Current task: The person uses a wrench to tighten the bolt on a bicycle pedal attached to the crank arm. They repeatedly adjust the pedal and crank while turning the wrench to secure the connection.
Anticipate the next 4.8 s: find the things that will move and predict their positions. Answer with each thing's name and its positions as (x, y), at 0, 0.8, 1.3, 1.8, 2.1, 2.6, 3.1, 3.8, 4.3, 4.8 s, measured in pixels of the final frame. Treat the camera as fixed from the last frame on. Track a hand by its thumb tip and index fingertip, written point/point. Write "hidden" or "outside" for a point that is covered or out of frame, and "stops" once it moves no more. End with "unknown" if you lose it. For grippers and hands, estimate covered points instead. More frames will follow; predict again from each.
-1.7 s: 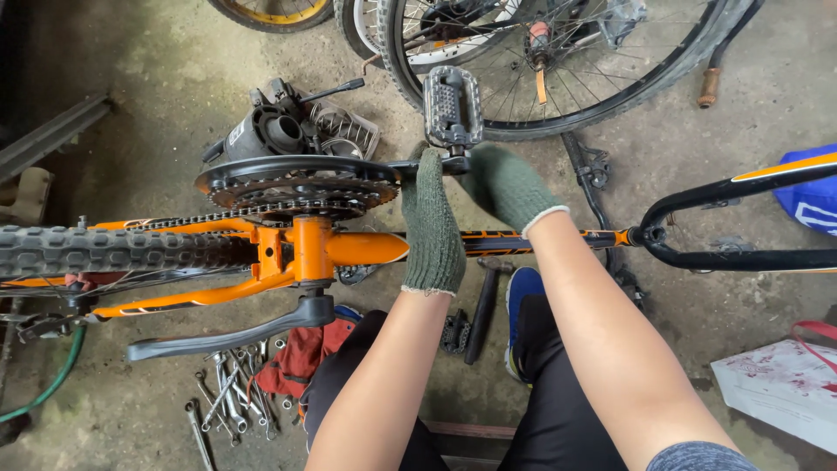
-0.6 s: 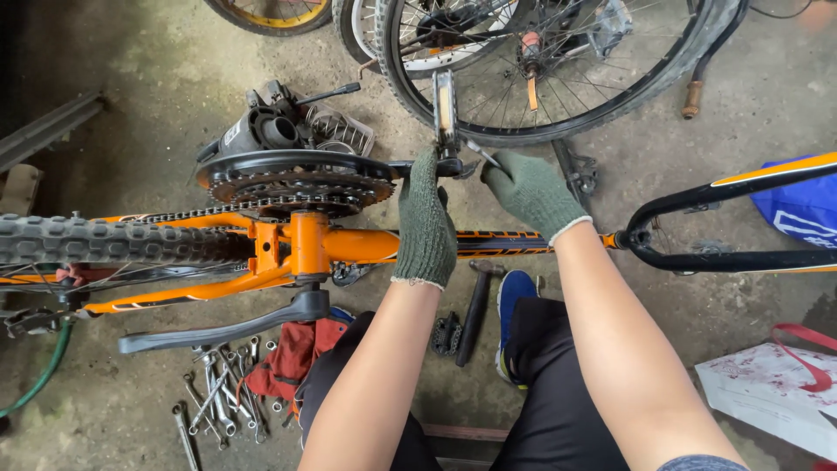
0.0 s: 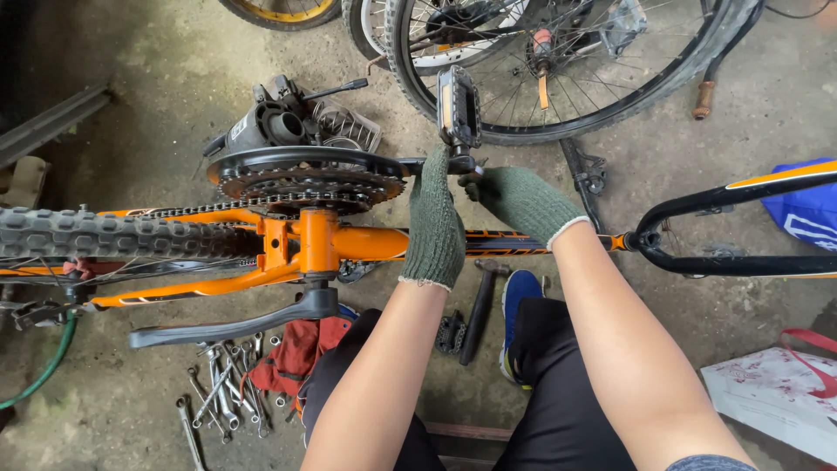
silver combination wrench: (472, 177) (472, 156) (501, 158) (560, 148) (545, 99) (604, 124) (485, 170) (493, 146) (495, 161) (493, 158)
left hand: (435, 160)/(457, 158) (442, 158)/(446, 144) (442, 158)/(452, 140) (443, 157)/(462, 157) (456, 167)/(466, 158) (425, 161)/(447, 148) (423, 166)/(435, 145) (431, 158)/(451, 143) (414, 158)/(427, 141) (432, 166)/(445, 147)
right hand: (474, 188)/(481, 192) (469, 177)/(466, 154) (499, 167)/(493, 148) (510, 151)/(510, 154) (503, 124)/(509, 135) (543, 140)/(530, 127) (482, 187)/(479, 167) (485, 166)/(482, 149) (486, 144)/(483, 126) (482, 167)/(479, 159)

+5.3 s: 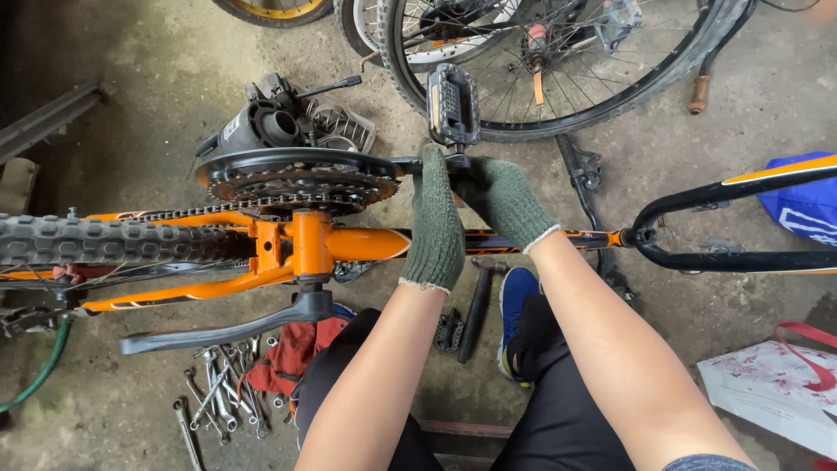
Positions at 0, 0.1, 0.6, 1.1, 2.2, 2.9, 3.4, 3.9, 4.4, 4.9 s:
silver combination wrench: (471, 154) (468, 154) (453, 152) (456, 150) (517, 148) (491, 116) (543, 95) (530, 146) (473, 162) (481, 163)
left hand: (429, 157)/(453, 157) (430, 157)/(450, 155) (430, 160)/(431, 153) (424, 152)/(454, 135) (412, 136)/(446, 127) (416, 147)/(452, 129) (412, 149)/(455, 131) (409, 147)/(443, 131) (419, 150)/(451, 139) (422, 147)/(455, 142)
right hand: (454, 187)/(455, 170) (450, 184)/(453, 167) (442, 174)/(441, 157) (462, 176)/(456, 159) (580, 130)/(568, 138) (471, 108)/(547, 32) (508, 101)/(512, 57) (547, 134)/(545, 131) (466, 189)/(471, 183) (457, 179)/(456, 182)

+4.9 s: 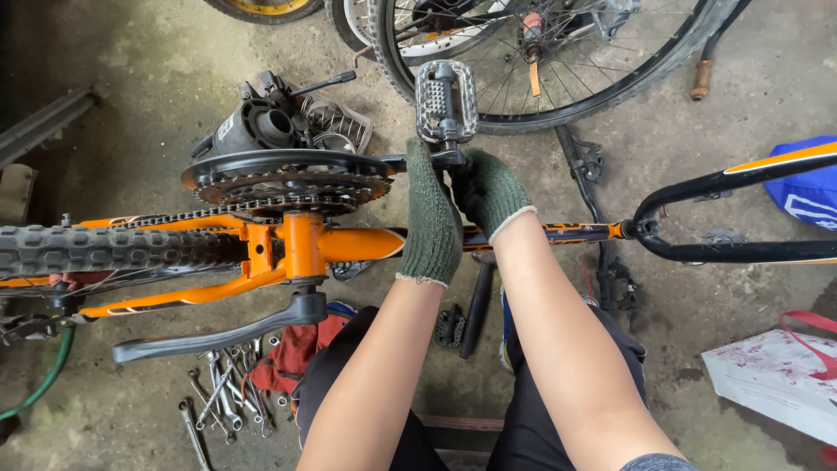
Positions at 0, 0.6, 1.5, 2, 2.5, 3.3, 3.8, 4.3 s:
silver combination wrench: (476, 159) (486, 161) (472, 171) hidden hidden (479, 152) (502, 150) (540, 146)
left hand: (414, 146)/(448, 139) (416, 151)/(445, 141) (425, 159)/(448, 137) (425, 158)/(449, 152) (429, 160)/(441, 154) (434, 171)/(452, 159) (419, 152)/(453, 137) (417, 150)/(465, 144)
right hand: (452, 176)/(451, 179) (483, 151)/(473, 141) (469, 194)/(477, 189) (444, 185)/(450, 186) (445, 178)/(448, 173) (478, 160)/(485, 156) (519, 148)/(534, 103) (665, 115)/(630, 107)

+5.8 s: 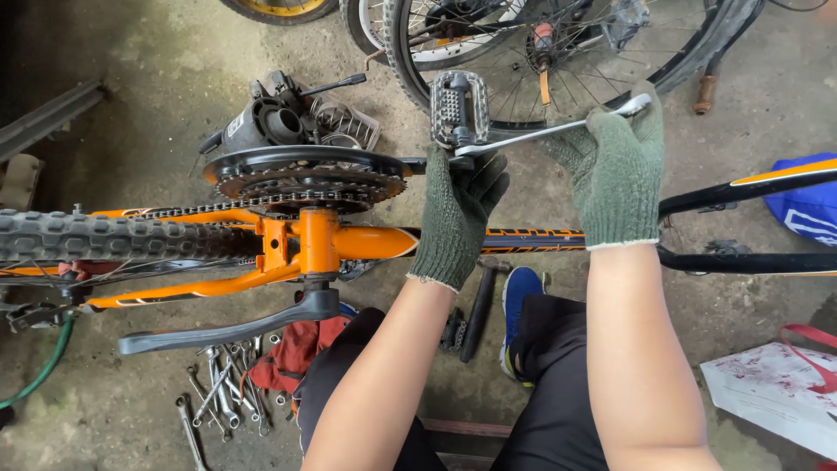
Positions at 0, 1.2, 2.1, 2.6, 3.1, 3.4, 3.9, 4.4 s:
silver combination wrench: (549, 130) (509, 185) (496, 182) (482, 176) (481, 169) (480, 168) (480, 164) (479, 159)
left hand: (431, 151)/(469, 159) (437, 163)/(458, 146) (423, 149)/(458, 147) (429, 178)/(441, 152) (440, 164)/(460, 149) (445, 164)/(462, 151) (447, 172)/(459, 160) (424, 176)/(436, 155)
right hand: (593, 113)/(653, 84) (539, 184)/(535, 172) (512, 186)/(509, 179) (475, 180)/(481, 187) (459, 187)/(464, 187) (457, 193)/(456, 188) (433, 192)/(433, 184) (469, 171)/(473, 168)

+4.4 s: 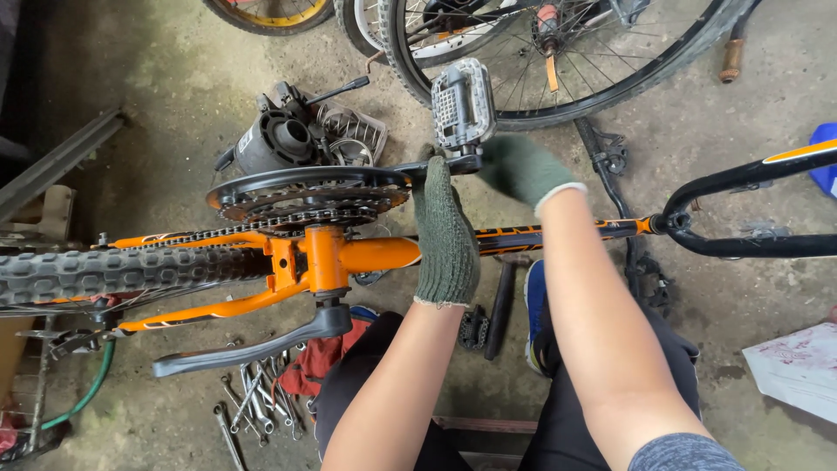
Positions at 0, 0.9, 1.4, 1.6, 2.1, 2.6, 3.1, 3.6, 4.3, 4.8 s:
silver combination wrench: (476, 152) (550, 109) (555, 130) (564, 125) (558, 135) (467, 135) (528, 166) (576, 141) (509, 184) (501, 177)
gray bicycle pedal: (462, 102) (456, 105) (457, 107) (454, 105) (453, 107) (436, 124) (447, 121) (452, 115) (455, 100) (464, 105)
left hand: (416, 177)/(428, 153) (435, 150)/(468, 147) (433, 149)/(471, 139) (434, 149)/(468, 139) (438, 152)/(467, 135) (429, 158)/(453, 145) (431, 157)/(455, 147) (430, 160)/(455, 144) (404, 153)/(443, 135) (417, 161)/(445, 142)
right hand: (465, 166)/(471, 162) (537, 124)/(527, 111) (565, 125)/(544, 96) (594, 105)/(577, 68) (625, 105)/(647, 50) (453, 113)/(442, 91) (582, 179)/(574, 158) (626, 174)/(620, 150) (533, 203)/(528, 190) (520, 194)/(513, 183)

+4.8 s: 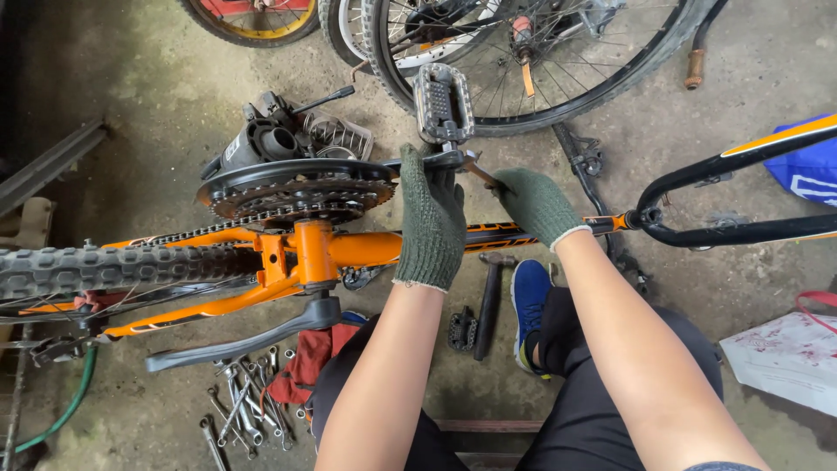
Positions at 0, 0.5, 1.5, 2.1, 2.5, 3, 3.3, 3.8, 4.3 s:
silver combination wrench: (481, 174) (463, 178) (451, 156) (524, 142) (534, 126) (525, 105) (465, 106) (446, 105) (546, 133)
gray bicycle pedal: (443, 103) (445, 105) (446, 96) (447, 106) (447, 99) (438, 109) (431, 115) (427, 117) (428, 124)
left hand: (401, 155)/(427, 140) (415, 157)/(445, 144) (425, 146)/(412, 151) (418, 152)/(448, 148) (415, 148)/(450, 142) (418, 150)/(446, 149) (412, 155)/(441, 144) (418, 154)/(443, 164) (413, 158)/(438, 151)
right hand: (500, 189)/(493, 180) (462, 192)/(454, 182) (447, 176)/(449, 174) (567, 150)/(556, 114) (578, 133)/(581, 87) (580, 63)/(589, 29) (459, 109)/(476, 27) (440, 89)/(438, 27) (601, 117)/(642, 73)

